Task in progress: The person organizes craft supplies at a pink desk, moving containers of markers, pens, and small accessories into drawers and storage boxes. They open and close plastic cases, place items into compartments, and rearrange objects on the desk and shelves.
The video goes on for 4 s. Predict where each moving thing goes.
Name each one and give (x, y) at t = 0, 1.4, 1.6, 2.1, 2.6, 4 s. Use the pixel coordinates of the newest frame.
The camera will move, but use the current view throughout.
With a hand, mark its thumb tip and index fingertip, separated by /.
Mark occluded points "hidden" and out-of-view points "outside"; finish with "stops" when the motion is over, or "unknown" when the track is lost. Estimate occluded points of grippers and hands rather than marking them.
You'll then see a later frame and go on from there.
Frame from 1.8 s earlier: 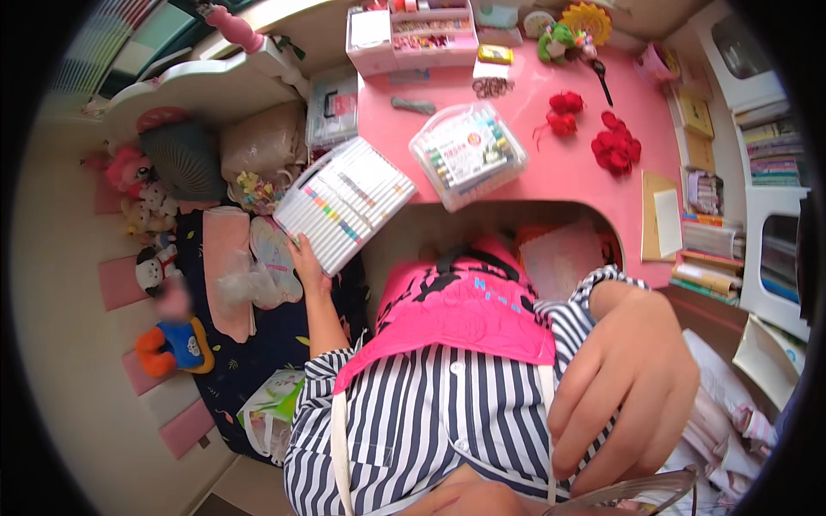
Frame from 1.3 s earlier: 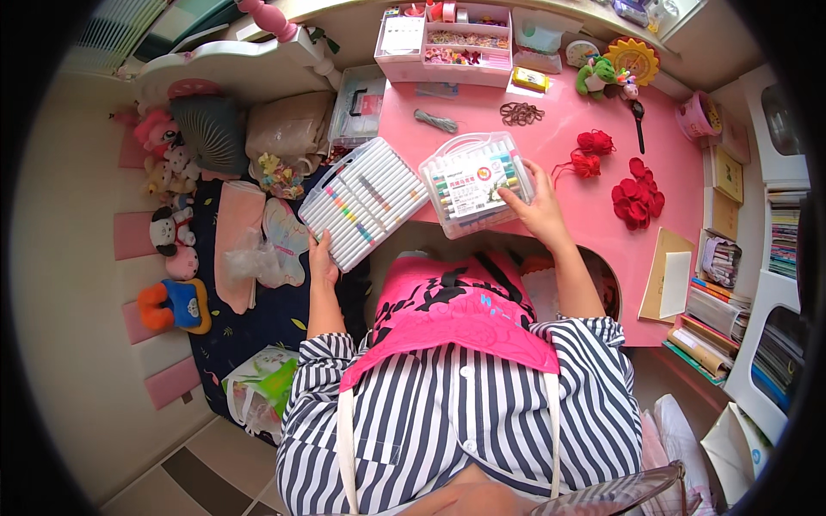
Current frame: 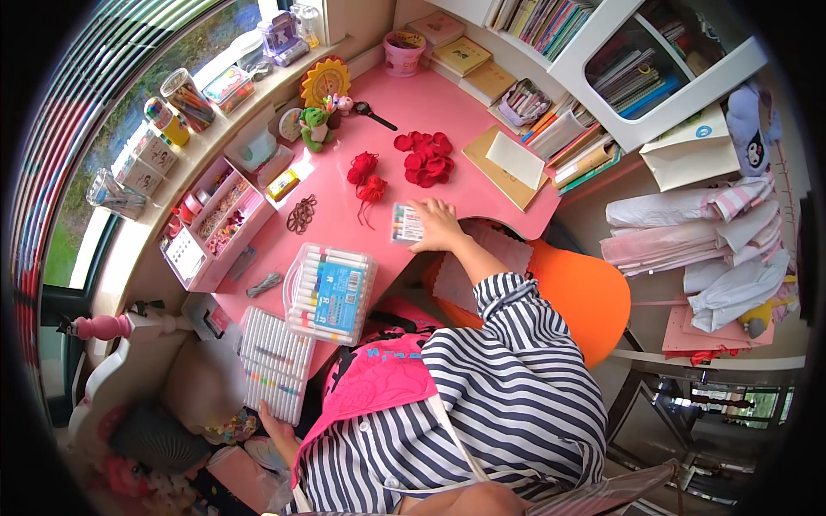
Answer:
large clear marker case: (274, 364) (284, 364) (285, 359) (304, 328) (315, 364) (306, 324)
small marker box with white label: (410, 223) (353, 266) stops
marker case with blue label: (330, 294) (348, 301) (348, 295) (343, 252) (289, 329) (299, 353)
marker case with orange cartoon label: hidden hidden hidden hidden (354, 247) (355, 276)
left hand: (261, 400)/(264, 393) (269, 399)/(266, 396) (271, 394)/(267, 391) (296, 366)/(282, 372) (296, 361)/(279, 355) (307, 375)/(298, 381)
right hand: (416, 252)/(410, 202) (394, 269)/(378, 276) (394, 250)/(381, 260) (378, 222)/(383, 203) (338, 311)/(325, 283) (356, 249)/(372, 216)

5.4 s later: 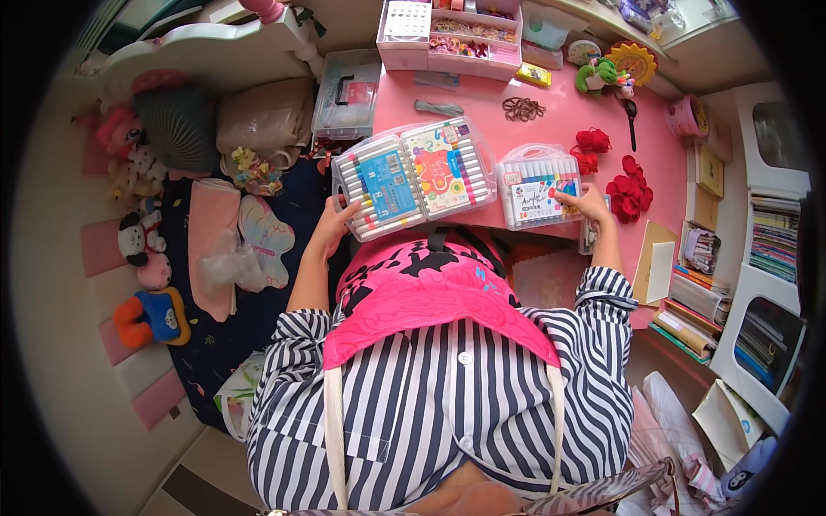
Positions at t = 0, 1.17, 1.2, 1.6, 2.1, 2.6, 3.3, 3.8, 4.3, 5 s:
acrylic marker case with white label: (539, 188) (371, 190) (369, 191) (374, 191) (376, 191) (377, 191) (371, 190) (373, 187) (374, 195) (434, 182)
marker case with orange cartoon label: hidden (526, 192) (527, 191) (549, 183) (445, 167) (449, 166) (449, 182) (450, 179) (444, 196) (505, 189)
left hand: (358, 201)/(347, 195) (336, 205)/(333, 206) (334, 205)/(332, 206) (335, 212)/(326, 198) (337, 204)/(332, 189) (343, 206)/(341, 188) (350, 198)/(353, 185) (356, 195)/(349, 177) (354, 198)/(349, 178) (418, 185)/(406, 168)
right hand: (555, 194)/(569, 187) (523, 151)/(516, 143) (523, 151)/(516, 144) (582, 151)/(579, 138) (493, 153)/(493, 137) (493, 149)/(486, 141) (482, 178)/(477, 176) (486, 186)/(491, 174) (483, 213)/(487, 206) (536, 202)/(534, 196)

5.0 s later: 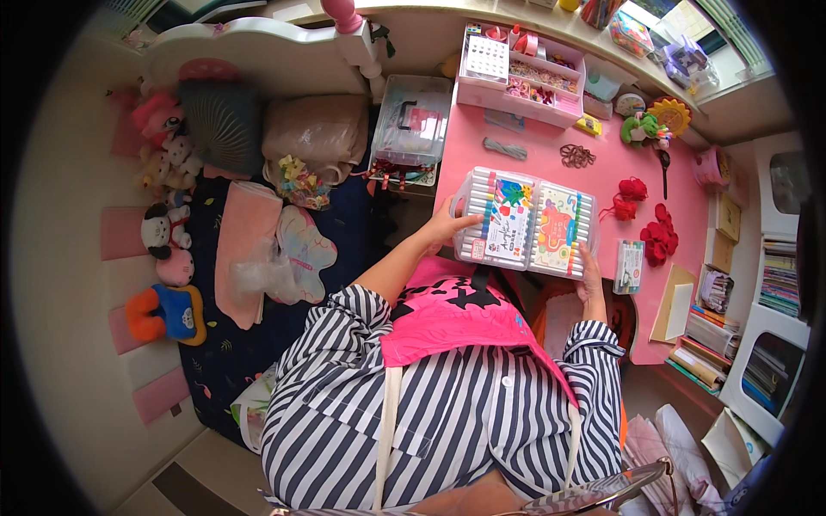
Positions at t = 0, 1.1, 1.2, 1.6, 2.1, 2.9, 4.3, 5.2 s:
acrylic marker case with white label: (497, 218) (489, 217) (489, 217) (489, 217) (489, 217) (489, 215) (488, 219) (450, 227)
marker case with orange cartoon label: (561, 231) (552, 226) (552, 226) (552, 226) (552, 226) (558, 232) (551, 225) (528, 243)
clear plastic lid with dark handle: (412, 119) (412, 121) (421, 125) (414, 120) (352, 140) (555, 229) (529, 213) (615, 204)
left hand: (482, 219)/(466, 200) (392, 159)/(383, 162) (397, 156)/(384, 161) (383, 146)/(384, 145) (329, 213)/(333, 173) (433, 199)/(446, 205) (451, 201)/(453, 212) (411, 244)/(416, 242)
right hand: (581, 244)/(577, 238) (512, 244)/(523, 230) (482, 250)/(490, 238) (437, 243)/(440, 230) (384, 201)/(384, 172) (615, 261)/(607, 251) (596, 222)/(582, 214) (649, 250)/(644, 240)

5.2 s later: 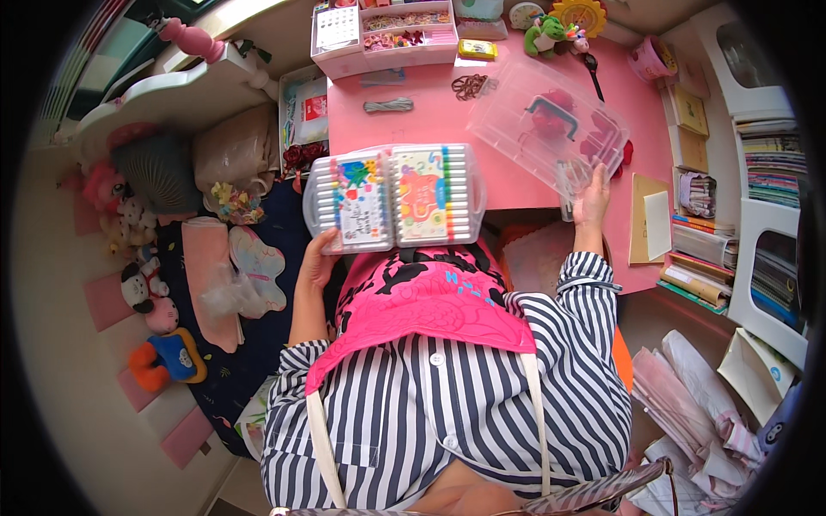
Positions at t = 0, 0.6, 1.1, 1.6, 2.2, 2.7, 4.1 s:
acrylic marker case with white label: (351, 203) (320, 223) (351, 174) (454, 112) (464, 111) (462, 109) (386, 183)
marker case with orange cartoon label: (436, 195) (394, 211) (441, 193) (524, 157) (534, 150) (535, 147) (465, 169)
clear plastic lid with dark handle: (547, 125) (480, 144) (480, 144) (480, 144) (480, 144) hidden hidden
left hand: (331, 230)/(341, 226) (295, 242)/(308, 240) (308, 196)/(319, 190) (413, 114)/(415, 120) (430, 116)/(424, 117) (433, 117)/(425, 114) (355, 186)/(351, 176)
right hand: (601, 166)/(592, 157) (428, 222)/(437, 208) (452, 223)/(472, 200) (527, 182)/(531, 175) (546, 177)/(553, 167) (544, 174)/(552, 165) (502, 169)/(504, 160)

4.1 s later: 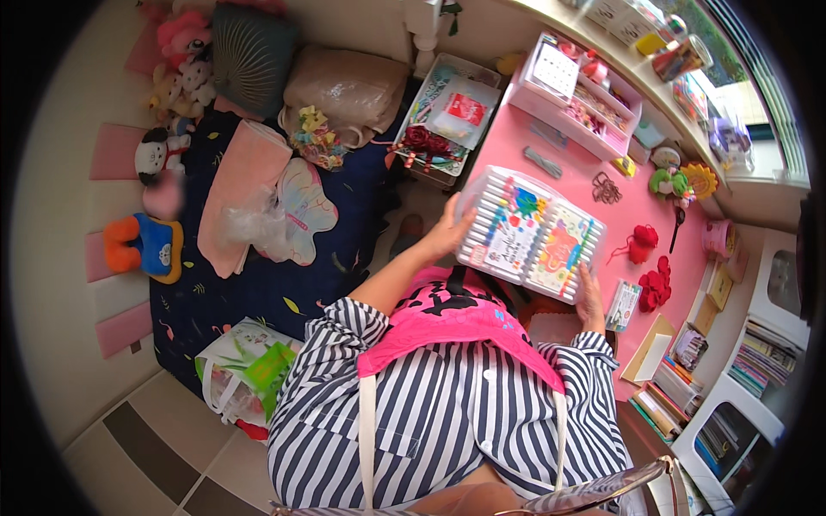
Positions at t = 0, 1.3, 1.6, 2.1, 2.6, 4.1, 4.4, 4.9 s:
acrylic marker case with white label: (503, 226) (528, 232) stops
marker case with orange cartoon label: (564, 252) (574, 283) stops
dark red ribbon flower: (423, 143) (450, 170) (478, 207) (465, 234) (479, 256) (557, 333) (511, 346) (491, 363)
red ribbon bow: hidden hidden (440, 142) (445, 156) (485, 195) (581, 288) (548, 301) (532, 322)
white pouch with red label: (462, 111) (462, 111) (462, 111) (462, 111) (462, 111) (572, 269) (522, 273) (503, 295)
pastel beaded jump rope: (427, 103) (427, 103) (427, 103) (427, 103) (427, 103) (456, 127) (426, 144) (418, 159)
left hand: (473, 211)/(461, 194) (435, 168)/(437, 163) (435, 177)/(438, 167) (442, 162)/(444, 159) (449, 162)/(467, 160) (465, 160)/(440, 124) (437, 171)/(414, 140) (413, 179)/(403, 156)
right hand: (583, 264)/(581, 255) (468, 167)/(473, 169) (485, 174)/(488, 169) (479, 202)/(475, 197) (490, 207)/(481, 187) (587, 305)/(583, 290) (549, 306)/(545, 293) (529, 326)/(524, 313)

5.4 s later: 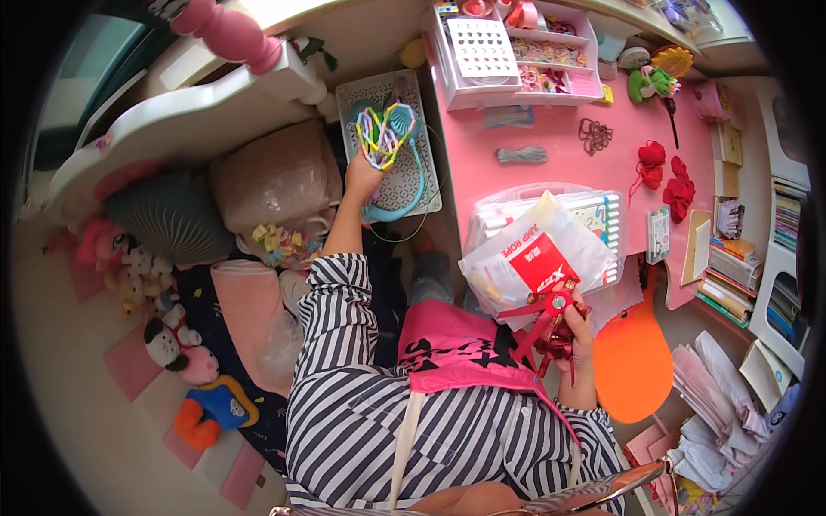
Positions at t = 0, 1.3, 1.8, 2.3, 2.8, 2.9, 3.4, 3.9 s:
white pouch with red label: (536, 261) (554, 268) (546, 267) (540, 265) stops
pastel beaded jump rope: (381, 135) (403, 140) (392, 137) (393, 137) (388, 152) (388, 152) (383, 149) (374, 154)
blue neck fan: (403, 174) (428, 172) (428, 172) (428, 172) (433, 162) (432, 158) (424, 145) (406, 131)
left hand: (394, 165)/(376, 146) (415, 164)/(391, 153) (398, 162)/(373, 146) (401, 163)/(372, 143) (457, 190)/(445, 172) (453, 183)/(444, 169) (445, 174)/(405, 146) (435, 155)/(386, 132)
right hand: (570, 309)/(558, 281) (577, 314)/(570, 296) (569, 311)/(561, 291) (566, 309)/(557, 289) stops

